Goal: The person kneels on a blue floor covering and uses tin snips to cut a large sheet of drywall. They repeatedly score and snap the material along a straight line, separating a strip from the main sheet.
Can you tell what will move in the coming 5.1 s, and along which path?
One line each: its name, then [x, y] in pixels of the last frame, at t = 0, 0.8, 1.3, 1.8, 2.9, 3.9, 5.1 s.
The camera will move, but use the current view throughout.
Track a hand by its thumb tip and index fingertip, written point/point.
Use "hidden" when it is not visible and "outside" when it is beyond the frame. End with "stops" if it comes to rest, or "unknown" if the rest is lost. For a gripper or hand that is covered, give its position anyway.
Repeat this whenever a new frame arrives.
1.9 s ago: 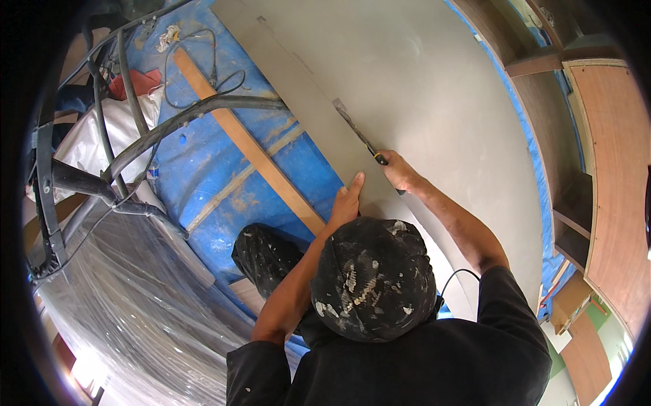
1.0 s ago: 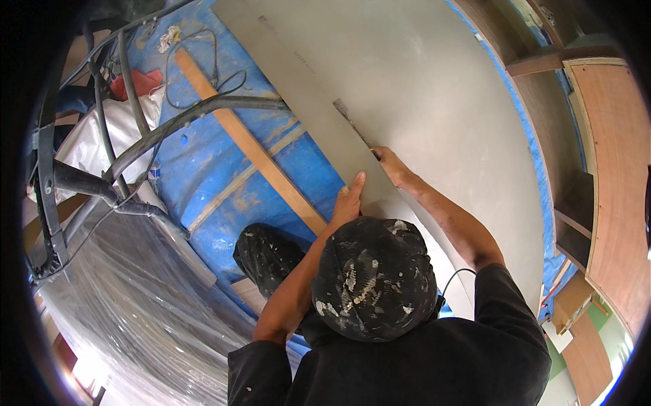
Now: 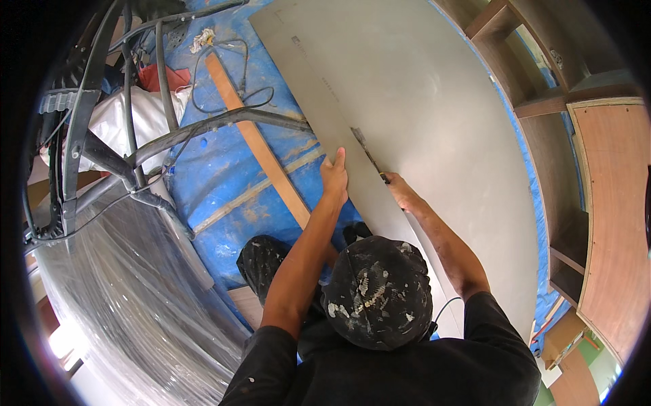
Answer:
yellow and black tin snips: [381, 174] [378, 172] [375, 168] [374, 165] [369, 161] [365, 155] [359, 148]
left hand: [342, 147]/[343, 146] [342, 151]/[343, 149] [342, 153]/[343, 150] [343, 153]/[344, 151] [342, 156]/[344, 154] stops
right hand: [371, 180]/[369, 185] [367, 179]/[365, 184] [367, 178]/[366, 180] [366, 177]/[364, 175] [362, 170]/[361, 173] [361, 165]/[361, 168] [351, 160]/[352, 161]

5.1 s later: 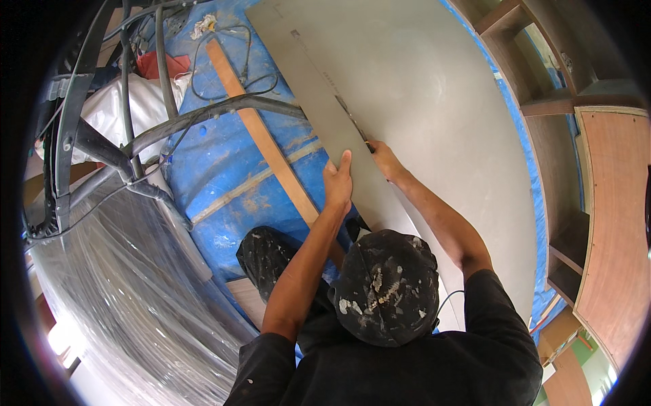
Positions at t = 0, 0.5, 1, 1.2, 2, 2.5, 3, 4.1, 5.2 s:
yellow and black tin snips: [364, 139] [362, 136] [361, 134] [361, 135] [356, 130] [354, 128] [352, 126] [393, 152] [396, 196]
large gray sheet: [418, 140] [418, 141] [417, 140] [418, 140] [417, 141] [417, 142] [417, 142] [429, 146] [441, 203]
left hand: [347, 152]/[349, 149] [346, 152]/[348, 149] [348, 155]/[348, 150] [347, 155]/[348, 151] [347, 156]/[348, 153] [347, 157]/[349, 155] [347, 158]/[351, 157] [343, 149]/[346, 143] [302, 95]/[313, 100]
right hand: [356, 151]/[356, 151] [352, 150]/[354, 151] [353, 147]/[354, 148] [359, 144]/[358, 149] [349, 145]/[350, 144] [347, 144]/[350, 141] [347, 140]/[348, 138] [389, 166]/[391, 168] [386, 213]/[394, 200]

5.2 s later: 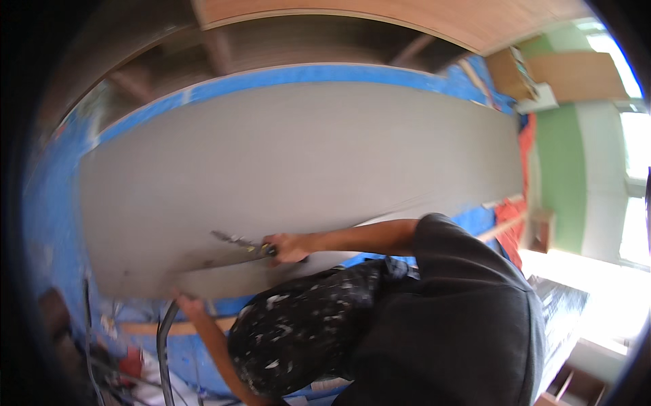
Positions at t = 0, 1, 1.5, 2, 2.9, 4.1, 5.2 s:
yellow and black tin snips: [260, 248] [195, 263] [183, 269] [188, 273] [197, 277] stops
large gray sheet: [305, 178] [206, 212] [204, 213] [209, 211] [213, 214] [207, 220] [210, 214]
left hand: [172, 284]/[180, 273] [175, 300]/[172, 291] [175, 300]/[174, 290] [160, 297]/[166, 288] [167, 301]/[172, 296] [168, 302]/[170, 296] [170, 299]/[177, 290]
right hand: [269, 266]/[267, 248] [211, 269]/[214, 264] [187, 278]/[201, 266] [203, 278]/[203, 272] [204, 285]/[212, 281] [196, 290]/[211, 280] [212, 279]/[209, 276]

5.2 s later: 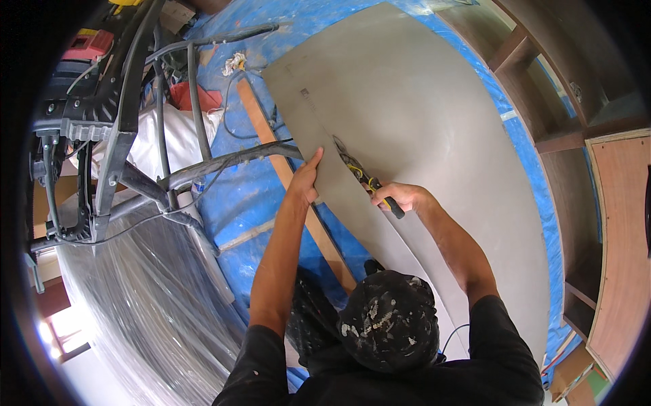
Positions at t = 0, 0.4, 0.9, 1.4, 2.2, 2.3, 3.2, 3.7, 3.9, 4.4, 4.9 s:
right hand: [372, 201]/[370, 195] [368, 199]/[360, 194] [371, 206]/[366, 205] [360, 192]/[355, 194] [355, 189]/[350, 192] stops

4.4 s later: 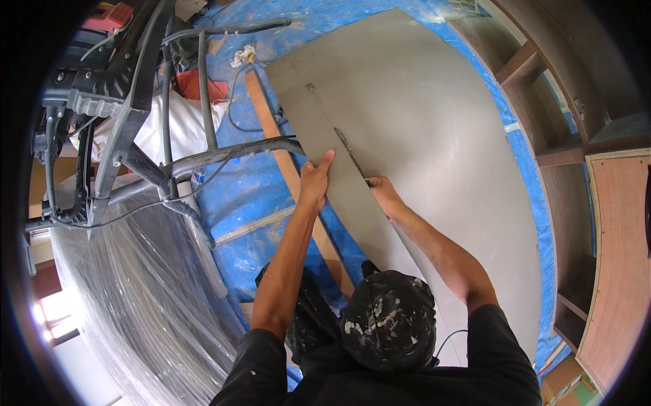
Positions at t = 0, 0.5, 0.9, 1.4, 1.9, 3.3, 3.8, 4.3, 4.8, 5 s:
yellow and black tin snips: [364, 176] [364, 174] [363, 175] [362, 174] [360, 171] [359, 170] [357, 162] stops
right hand: [356, 187]/[352, 190] [358, 184]/[356, 192] [358, 184]/[355, 191] [357, 183]/[354, 189] [354, 182]/[352, 186] [351, 180]/[349, 182] [353, 171]/[350, 179] [349, 171]/[350, 179] [347, 174]/[347, 178] [346, 175]/[347, 173]

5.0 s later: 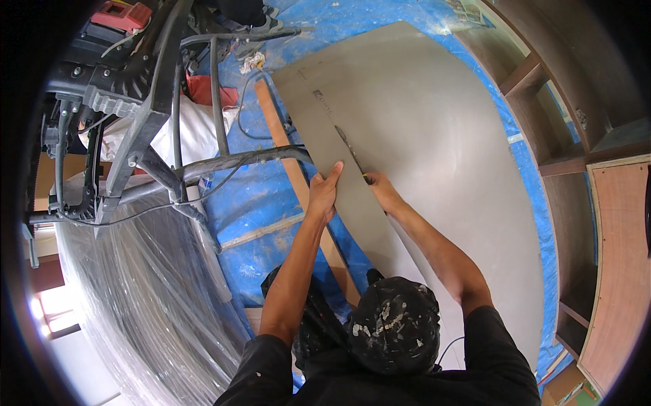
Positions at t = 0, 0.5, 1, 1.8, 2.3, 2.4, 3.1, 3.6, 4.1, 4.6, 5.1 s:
yellow and black tin snips: [364, 173] [393, 193] [453, 242] [260, 339] [172, 288] [187, 282] [216, 288] [193, 278] [209, 262] [209, 253] [205, 253]
large gray sheet: [437, 193] [440, 196] [430, 187] [417, 169] stops
left hand: [340, 161]/[344, 164] [335, 161]/[337, 162] [339, 163]/[338, 162] [298, 261]/[293, 260] [208, 298]/[212, 264] [204, 309]/[197, 272] [223, 288]/[213, 281] [198, 268]/[202, 271] [219, 252]/[218, 256] [217, 249]/[216, 241] [216, 256]/[212, 243]
right hand: [354, 184]/[354, 183] [393, 214]/[387, 204] [441, 276]/[443, 241] [304, 352]/[260, 321] [202, 318]/[176, 271] [213, 305]/[187, 264] [258, 295]/[230, 253] [226, 280]/[224, 264] [237, 274]/[233, 251] [236, 265]/[242, 246] [234, 263]/[247, 247]

